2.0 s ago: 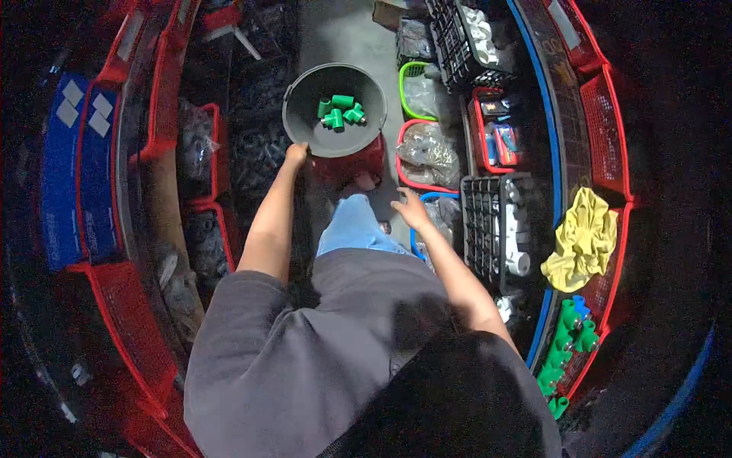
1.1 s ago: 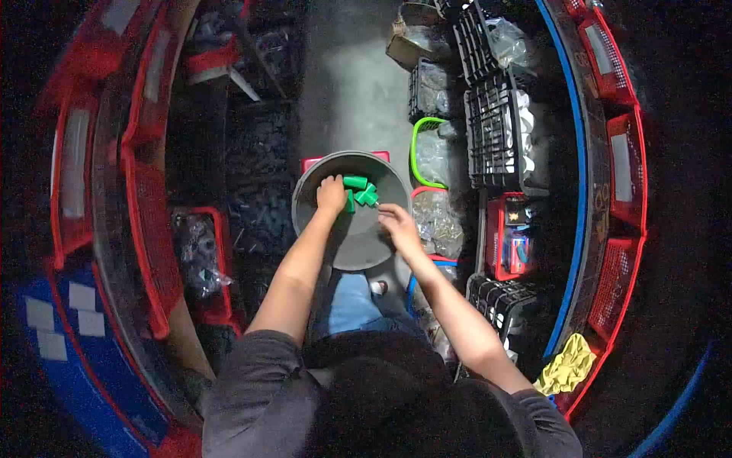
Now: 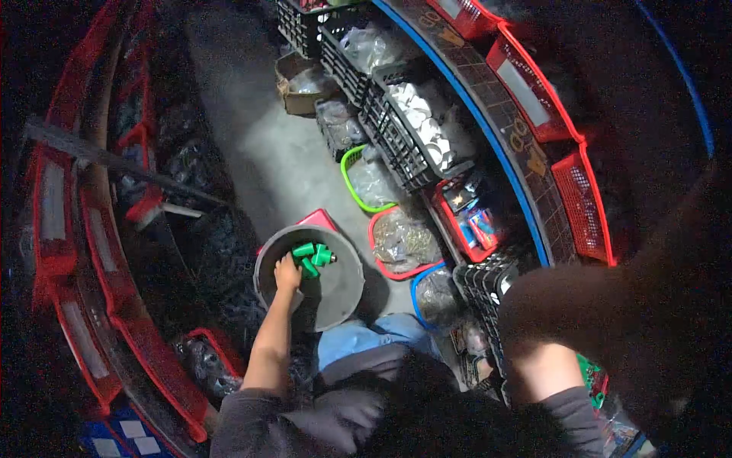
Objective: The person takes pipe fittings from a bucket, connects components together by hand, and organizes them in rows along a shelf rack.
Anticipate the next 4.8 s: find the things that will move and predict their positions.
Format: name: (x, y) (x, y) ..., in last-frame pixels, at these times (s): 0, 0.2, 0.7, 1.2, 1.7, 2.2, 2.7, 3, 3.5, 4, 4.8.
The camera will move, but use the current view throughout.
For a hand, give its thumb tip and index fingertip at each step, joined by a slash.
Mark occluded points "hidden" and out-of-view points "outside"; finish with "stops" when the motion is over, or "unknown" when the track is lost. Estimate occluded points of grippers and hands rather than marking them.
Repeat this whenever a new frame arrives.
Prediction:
crumpled yellow cloth: (578, 309) (578, 309) (578, 309) (578, 309) (578, 309) (578, 307) (570, 279) stops
green tee pipe fitting: hidden hidden (309, 249) (447, 279) (560, 344) (567, 368) (578, 346) (579, 339) (584, 339) stops
left hand: (301, 268)/(290, 253) (301, 263)/(293, 247) (300, 250)/(299, 242) (428, 299)/(438, 297) (557, 348)/(563, 343) (568, 342)/(577, 340) (584, 359)/(590, 334) (576, 351)/(591, 329) (582, 348)/(594, 329) (577, 374)/(593, 362) (579, 359)/(596, 335)
right hand: (641, 271)/(665, 219) (622, 285)/(652, 241) (344, 264)/(341, 260) (487, 286)/(455, 279) (568, 363)/(576, 347) (567, 377)/(576, 376) (574, 349)/(583, 355) (566, 350)/(584, 352) (574, 362)/(588, 369) (589, 360)/(594, 372) (582, 375)/(581, 376)

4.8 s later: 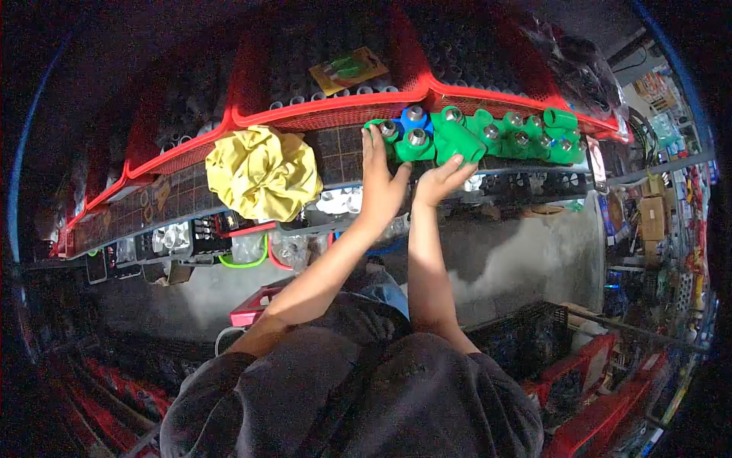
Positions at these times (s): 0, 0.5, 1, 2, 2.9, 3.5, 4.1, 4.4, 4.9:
gray plastic bucket: (231, 341) (231, 341) (231, 341) (231, 341) (231, 341) (231, 341) (258, 354) (240, 368) (246, 356)
green tee pipe fitting: (460, 142) (470, 151) (501, 145) (345, 147) (355, 147) stops
left hand: (404, 165)/(369, 125) (405, 171)/(365, 132) (401, 170)/(366, 130) (340, 183)/(324, 160) (321, 232)/(309, 210) (248, 373)/(243, 371) (278, 384)/(283, 384) (255, 372)/(250, 372) (259, 351)/(257, 347)
right hand: (458, 154)/(471, 147) (470, 167)/(482, 159) (492, 159)/(520, 156) (348, 165)/(339, 143) (331, 209)/(315, 184) (245, 324)/(227, 312) (228, 302)/(225, 294) (249, 352)/(246, 348) (260, 340)/(258, 334)

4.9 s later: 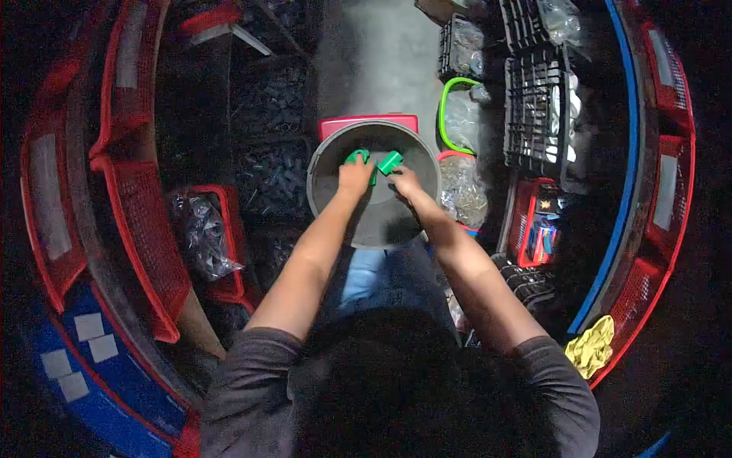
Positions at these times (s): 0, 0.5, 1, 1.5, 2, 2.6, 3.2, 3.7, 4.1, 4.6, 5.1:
green tee pipe fitting: (390, 163) (387, 164) (385, 164) (457, 237) (489, 399) (468, 422) (534, 418) (564, 392) (563, 391) (563, 391) (565, 400)
green tee pipe fitting: (368, 173) (358, 160) (363, 181) (373, 225) (512, 364) (564, 399) (592, 353) (567, 382) (567, 385) (565, 379) (559, 394)
green tee pipe fitting: (357, 157) (349, 163) (340, 176) (367, 235) (505, 362) (559, 405) (588, 357) (572, 378) (573, 380) (571, 374) (578, 386)
left hand: (366, 170)/(369, 164) (363, 172)/(363, 160) (371, 193)/(354, 172) (382, 241)/(366, 211) (506, 373)/(511, 348) (567, 397)/(566, 394) (586, 359)/(598, 335) (558, 389)/(575, 371) (559, 392)/(574, 375) (556, 388)/(570, 368) (543, 402)/(573, 383)
right hand: (384, 176)/(389, 168) (388, 175)/(401, 161) (375, 166)/(378, 176) (465, 255)/(450, 254) (478, 409)/(483, 402) (461, 427)/(464, 424) (531, 420)/(539, 421) (563, 394)/(569, 399) (561, 393)/(568, 397) (559, 395)/(569, 399) (557, 417)/(565, 401)

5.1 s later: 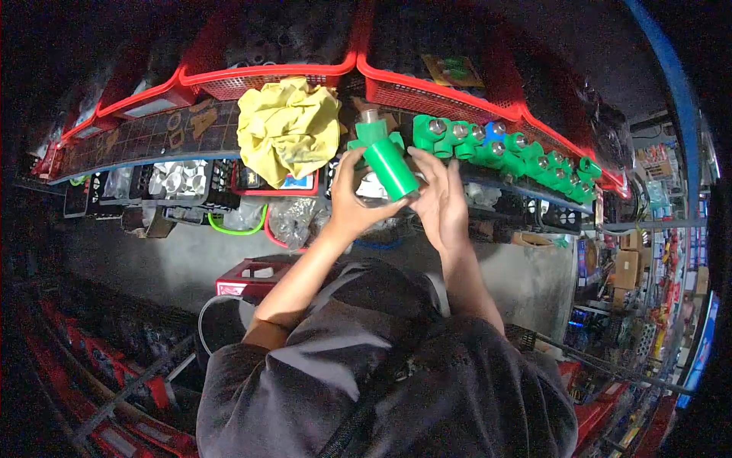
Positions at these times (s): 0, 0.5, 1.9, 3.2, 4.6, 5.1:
green tee pipe fitting: (391, 169) (392, 185) hidden (401, 143) (403, 123) (403, 123)
green tee pipe fitting: (372, 135) (372, 144) (363, 181) (382, 128) (381, 121) (383, 117)
left hand: (405, 201)/(366, 148) (402, 217)/(368, 161) (313, 176)/(340, 171) (388, 155)/(371, 108) (386, 148)/(372, 113) (399, 153)/(380, 116)
right hand: (442, 161)/(412, 147) (417, 175)/(392, 172) (386, 174)/(369, 142) (389, 129)/(389, 111) (444, 151)/(456, 119) (442, 152)/(466, 123)

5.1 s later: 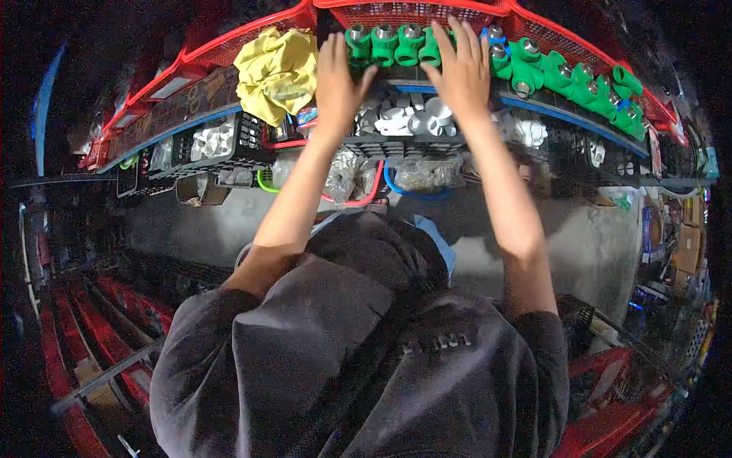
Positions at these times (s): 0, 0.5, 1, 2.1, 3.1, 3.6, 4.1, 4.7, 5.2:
left hand: (375, 69)/(340, 36) (398, 94)/(378, 53) (392, 95)/(375, 54) (384, 93)/(377, 60) (409, 92)/(413, 59) (516, 104)/(523, 82) (520, 102)/(518, 79) (521, 102)/(523, 74) (526, 101)/(528, 73)
right hand: (425, 61)/(434, 22) (398, 93)/(419, 56) (399, 92)/(419, 54) unknown

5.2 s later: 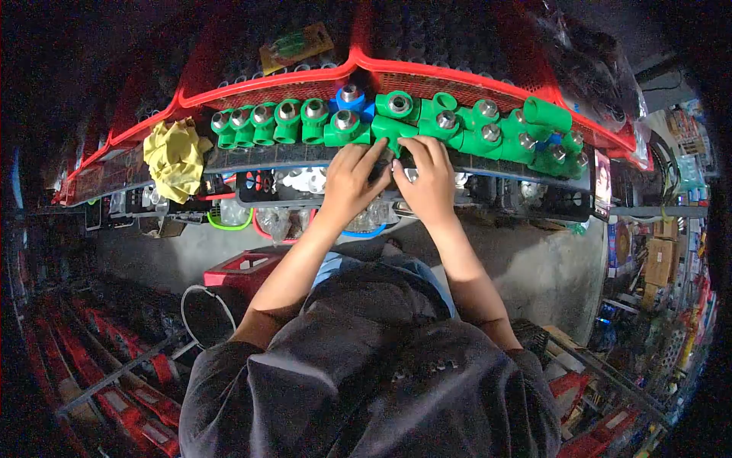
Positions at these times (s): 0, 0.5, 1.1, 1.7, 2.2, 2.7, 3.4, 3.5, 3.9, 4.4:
green tee pipe fitting: (393, 133) (391, 133) (390, 134) (395, 144) (390, 170) stops
left hand: (387, 171)/(384, 138) (386, 167)/(382, 138) (390, 167)/(388, 138) (383, 171)/(381, 144) (369, 182)/(376, 159) (367, 181)/(374, 159) (366, 181)/(373, 159) (366, 182)/(373, 160) (376, 179)/(382, 156) (372, 171)/(377, 153)
right hand: (398, 163)/(403, 143) (399, 160)/(401, 137) (399, 120)/(396, 99) (398, 111)/(397, 96) (399, 114)/(396, 98) (402, 117)/(399, 101) (407, 115)/(404, 99) (407, 116)/(404, 100) (407, 116)/(404, 100) (410, 115)/(412, 101)

